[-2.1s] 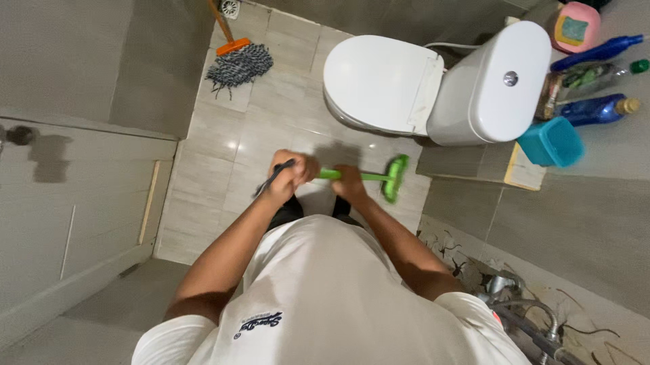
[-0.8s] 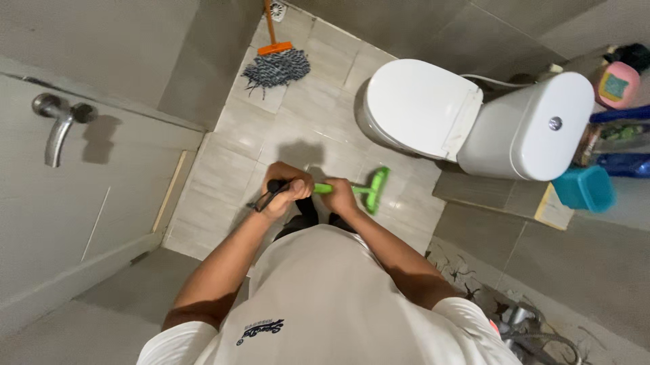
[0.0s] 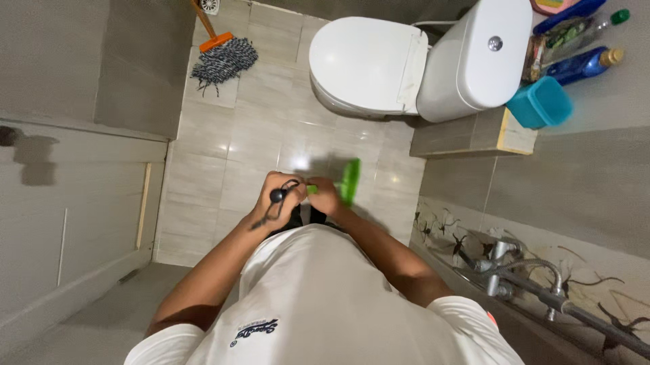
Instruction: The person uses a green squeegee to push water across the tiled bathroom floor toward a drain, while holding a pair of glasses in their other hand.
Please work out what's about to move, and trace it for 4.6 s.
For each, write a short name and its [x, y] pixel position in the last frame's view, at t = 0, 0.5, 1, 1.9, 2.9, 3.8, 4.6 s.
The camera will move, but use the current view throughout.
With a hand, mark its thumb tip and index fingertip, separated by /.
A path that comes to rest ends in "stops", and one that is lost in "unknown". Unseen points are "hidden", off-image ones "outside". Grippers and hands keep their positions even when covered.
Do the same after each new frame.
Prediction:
green long-handled floor squeegee: [331, 187] [356, 218] [386, 221] [290, 237] [246, 268] [350, 309] [357, 330]
left hand: [299, 190]/[295, 198] [325, 265]/[315, 262] [339, 228]/[334, 235] [186, 281]/[190, 282] [202, 325]/[202, 324] [300, 351]/[291, 358] outside
right hand: [301, 190]/[304, 189] [324, 218]/[331, 219] [351, 218]/[354, 218] [265, 242]/[274, 239] [234, 266]/[241, 261] [319, 291]/[324, 291] [326, 307]/[324, 306]

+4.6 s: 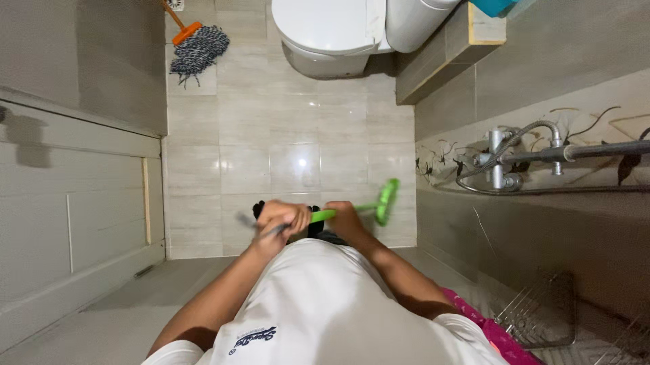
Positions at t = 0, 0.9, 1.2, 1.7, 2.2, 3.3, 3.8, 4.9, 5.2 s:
green long-handled floor squeegee: [355, 209] [258, 190] [256, 197] [290, 219] [194, 189] [75, 234] [88, 167] [127, 137] [120, 95]
left hand: [289, 216]/[282, 232] [185, 188]/[182, 209] [143, 194]/[149, 217] [229, 205]/[219, 209] [110, 176]/[102, 199] [133, 220]/[132, 220] [147, 159]/[146, 161] [159, 138]/[156, 142] [148, 91]/[142, 90]
right hand: [327, 216]/[325, 215] [243, 200]/[245, 197] [247, 205]/[250, 205] [277, 216]/[279, 215] [197, 191]/[198, 191] [37, 215]/[50, 207] [51, 152]/[69, 146] [68, 95]/[81, 94] [29, 48]/[47, 46]

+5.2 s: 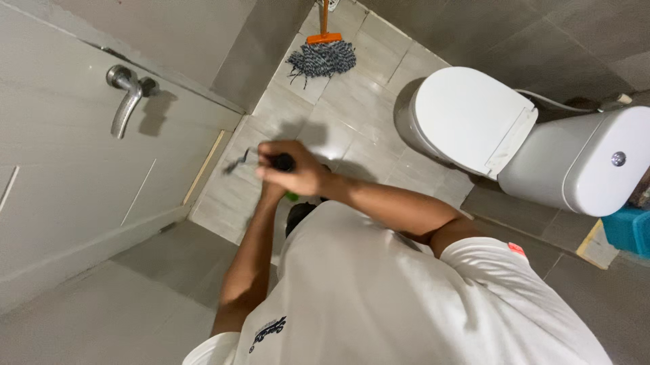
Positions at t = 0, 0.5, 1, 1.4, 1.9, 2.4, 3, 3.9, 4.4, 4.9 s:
green long-handled floor squeegee: [284, 190] [269, 232] [278, 249] [313, 244] [298, 286] [332, 258] [392, 253] [397, 319] [403, 358] [399, 349]
left hand: [293, 162]/[288, 155] [279, 221]/[274, 221] [299, 226]/[296, 223] [341, 223]/[335, 220] [309, 258]/[302, 257] [339, 223]/[339, 225] [395, 212]/[392, 215] [396, 265]/[394, 267] [389, 307]/[388, 307] [391, 285]/[394, 290]
right hand: [260, 174]/[272, 170] [270, 219]/[275, 218] [290, 262]/[294, 258] [325, 290]/[339, 286] [313, 271]/[326, 267] [359, 261]/[372, 262] [454, 288]/[468, 269] outside outside outside

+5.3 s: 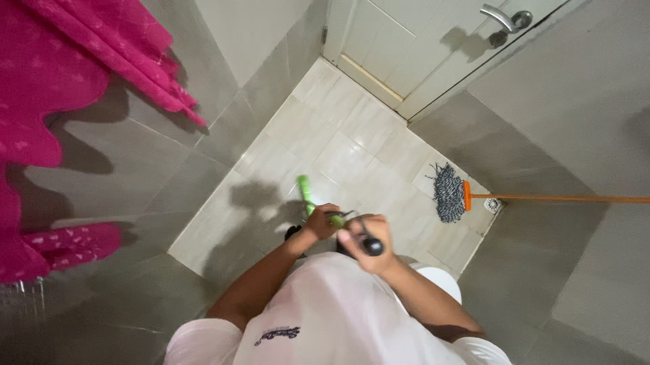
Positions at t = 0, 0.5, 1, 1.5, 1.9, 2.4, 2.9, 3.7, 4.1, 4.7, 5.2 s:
green long-handled floor squeegee: [323, 215] [299, 206] [386, 197] [356, 183] [407, 200] [379, 223] [308, 259] [283, 304] [294, 284] [325, 240] [323, 226]
left hand: [341, 221]/[339, 215] [300, 204]/[301, 198] [387, 205]/[384, 205] [345, 188]/[345, 185] [404, 207]/[405, 206] [381, 223]/[376, 224] [324, 243]/[323, 242] [298, 280]/[294, 280] [305, 264]/[304, 262] [332, 230]/[330, 231] [333, 216]/[327, 212]
right hand: [341, 233]/[360, 242] [341, 201]/[345, 211] [418, 209]/[437, 225] [412, 191]/[411, 203] [452, 208]/[466, 223] [441, 211]/[455, 219] [335, 256]/[350, 257] [311, 290]/[330, 282] [309, 282]/[329, 279] [368, 222]/[385, 226] [356, 224]/[371, 218]

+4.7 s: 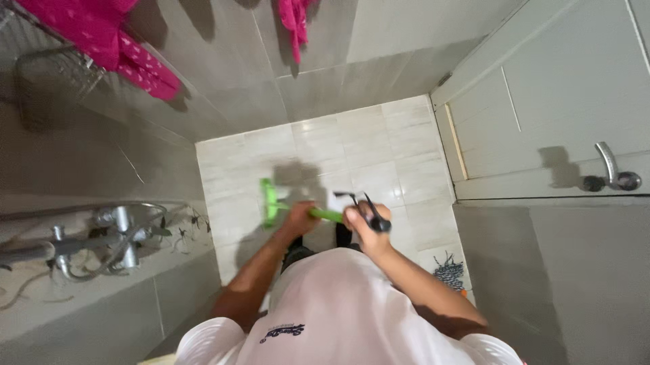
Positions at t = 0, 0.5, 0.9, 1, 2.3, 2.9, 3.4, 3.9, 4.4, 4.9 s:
green long-handled floor squeegee: [307, 211] [314, 203] [348, 211] [344, 216] [284, 256] [307, 234] [311, 215] [355, 202] [420, 200] [399, 202]
left hand: [319, 216]/[317, 216] [329, 208]/[327, 201] [356, 207]/[349, 212] [349, 215]/[346, 215] [292, 249]/[294, 251] [333, 231]/[333, 226] [318, 214]/[312, 211] [363, 198]/[362, 192] [418, 202]/[410, 201] [392, 202]/[394, 197]
right hand: [349, 213]/[360, 228] [339, 213]/[355, 219] [376, 232]/[391, 239] [382, 234]/[396, 239] [314, 263]/[319, 268] [314, 257]/[325, 263] [359, 206]/[366, 213] [385, 205]/[396, 207] [505, 218]/[497, 214] [471, 170]/[484, 184]

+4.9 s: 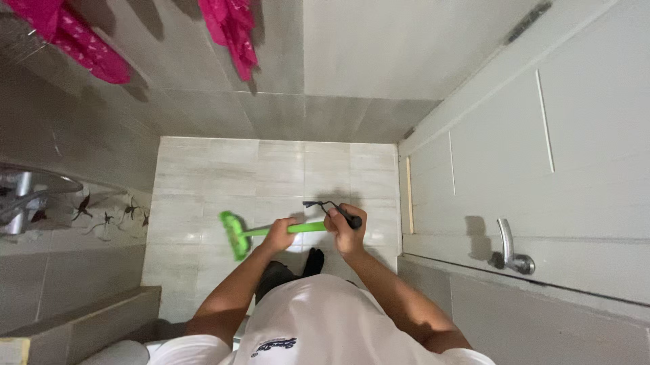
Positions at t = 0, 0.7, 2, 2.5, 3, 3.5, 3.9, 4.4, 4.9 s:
green long-handled floor squeegee: [282, 230] [311, 222] [223, 208] [235, 192] [286, 167] [281, 152] [343, 143] [314, 140] [351, 136]
left hand: [295, 232]/[299, 228] [338, 233]/[336, 228] [248, 218]/[251, 217] [266, 198]/[262, 196] [305, 182]/[308, 185] [295, 161]/[293, 161] [356, 155]/[356, 154] [323, 151]/[319, 150] [362, 147]/[364, 145]
right hand: [333, 210]/[344, 228] [323, 238]/[333, 240] [246, 201]/[256, 214] [241, 187]/[248, 195] [297, 154]/[310, 168] [323, 126]/[328, 137] [360, 112]/[365, 121] [367, 105]/[373, 118] [371, 107]/[374, 118]

